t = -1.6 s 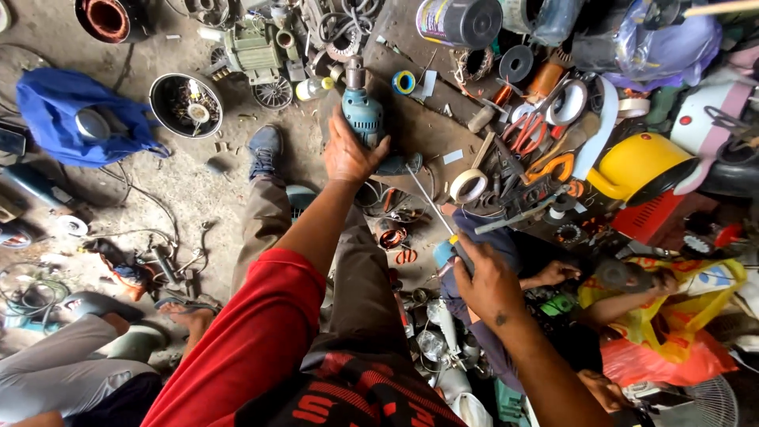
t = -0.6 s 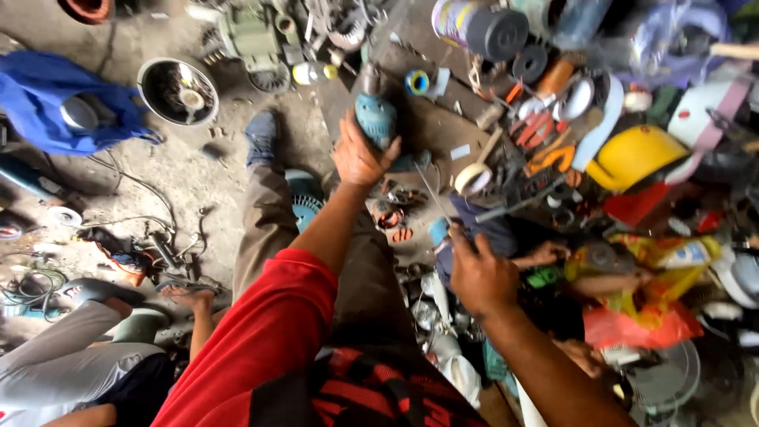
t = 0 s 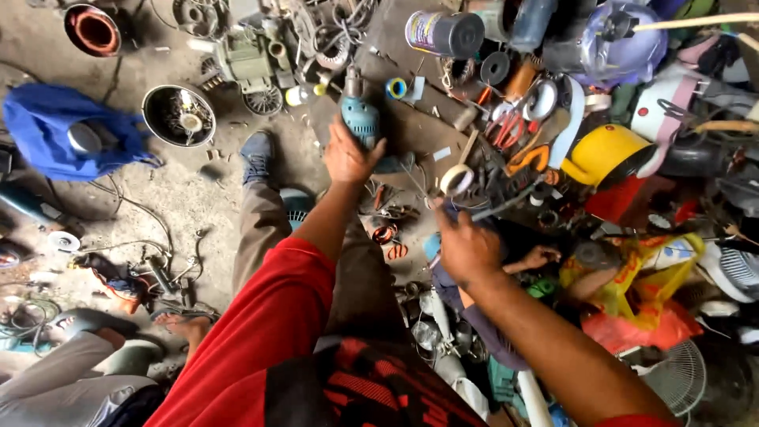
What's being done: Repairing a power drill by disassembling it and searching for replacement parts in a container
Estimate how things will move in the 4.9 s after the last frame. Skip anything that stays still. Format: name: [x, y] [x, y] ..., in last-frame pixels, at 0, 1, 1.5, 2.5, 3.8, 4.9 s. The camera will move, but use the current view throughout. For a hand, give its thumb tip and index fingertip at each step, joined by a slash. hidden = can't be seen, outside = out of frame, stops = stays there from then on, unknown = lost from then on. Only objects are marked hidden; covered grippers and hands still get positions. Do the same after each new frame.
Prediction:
teal power drill: [361, 121] [351, 131] [351, 131] [387, 154] [405, 142] [380, 123]
long screwdriver with yellow and black handle: [434, 199] [437, 209] [466, 224] [423, 161] [447, 156] [394, 232]
left hand: [383, 146]/[337, 115] [420, 194]/[418, 197] [405, 159]/[394, 166] [412, 223]/[411, 213] [450, 206]/[423, 195] [360, 183]/[347, 183]
right hand: [445, 242]/[435, 213] [436, 229]/[442, 207] [483, 269]/[485, 238] [417, 230]/[431, 213] [431, 223]/[441, 206] [416, 265]/[413, 240]

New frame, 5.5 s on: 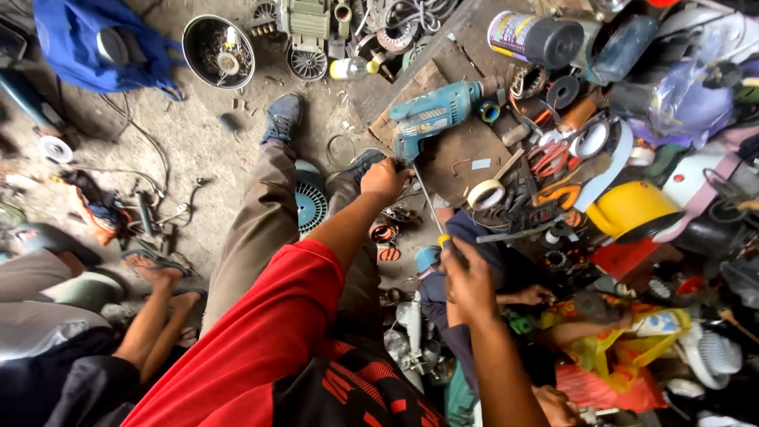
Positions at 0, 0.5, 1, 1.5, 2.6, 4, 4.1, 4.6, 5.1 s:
teal power drill: [432, 114] [418, 99] stops
long screwdriver with yellow and black handle: [438, 222] [444, 231] [468, 241] [460, 229] [442, 236] [440, 220] [431, 224] [437, 221] [442, 211]
left hand: [412, 172]/[394, 171] [432, 197]/[418, 198] [431, 171]/[429, 183] [408, 173]/[401, 165] [432, 200]/[424, 197] [430, 187]/[416, 183] [429, 193]/[417, 186] [431, 184]/[417, 177] [433, 180]/[426, 182]
right hand: [446, 253]/[451, 242] [436, 244]/[441, 222] [462, 260]/[463, 232] [431, 259]/[443, 233] [444, 259]/[445, 237] [438, 249]/[442, 206] [430, 238]/[443, 217] [443, 249]/[445, 205] [453, 250]/[437, 209]

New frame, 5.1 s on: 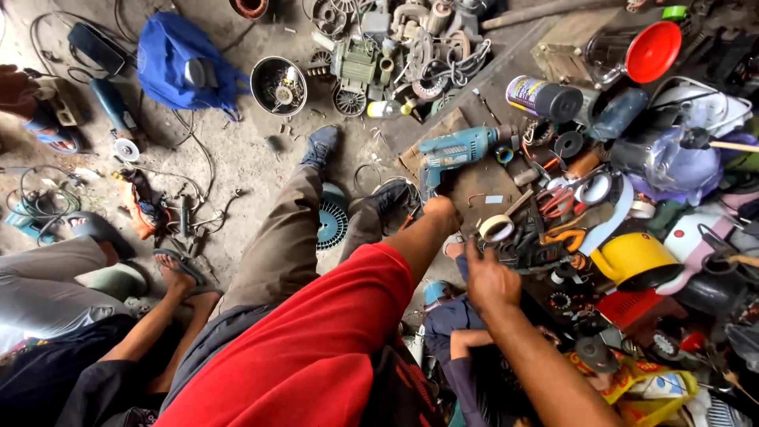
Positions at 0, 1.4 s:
left hand: [461, 221]/[455, 222] [462, 237]/[462, 238]
right hand: [478, 275]/[467, 241] [477, 276]/[494, 272]

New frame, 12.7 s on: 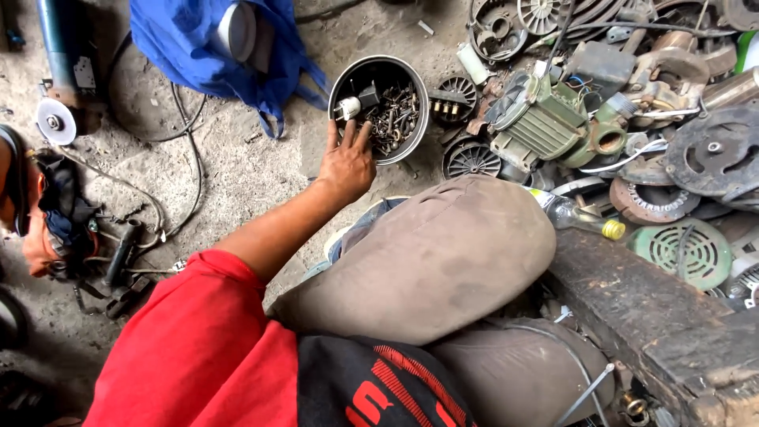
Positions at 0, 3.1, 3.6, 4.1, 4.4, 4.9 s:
round metal pot of screws and small parts: [378, 109] [378, 109] [392, 128] [387, 169] outside outside
left hand: [372, 164]/[368, 140] [389, 165]/[393, 147] [364, 149]/[358, 132] [351, 191]/[369, 167] [378, 376]/[417, 276] outside

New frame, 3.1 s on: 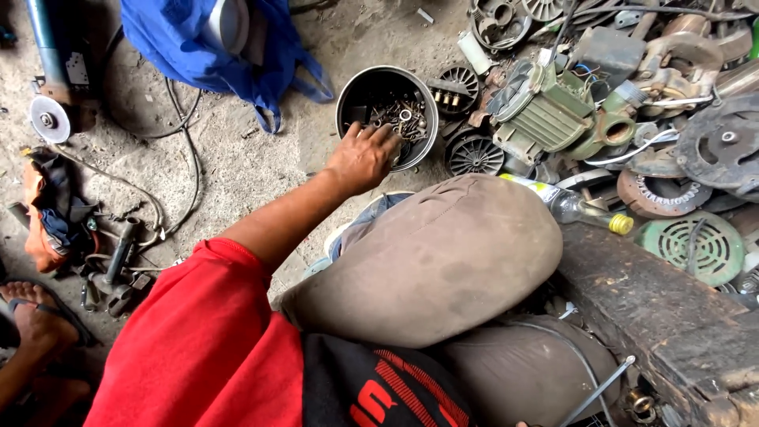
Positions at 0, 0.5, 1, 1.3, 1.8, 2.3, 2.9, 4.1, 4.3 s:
round metal pot of screws and small parts: [387, 117] [390, 123] [383, 169] outside outside outside outside outside outside
left hand: [388, 162]/[392, 143] [363, 145]/[356, 128] [348, 190]/[367, 165] [372, 388]/[412, 283] outside outside outside outside outside

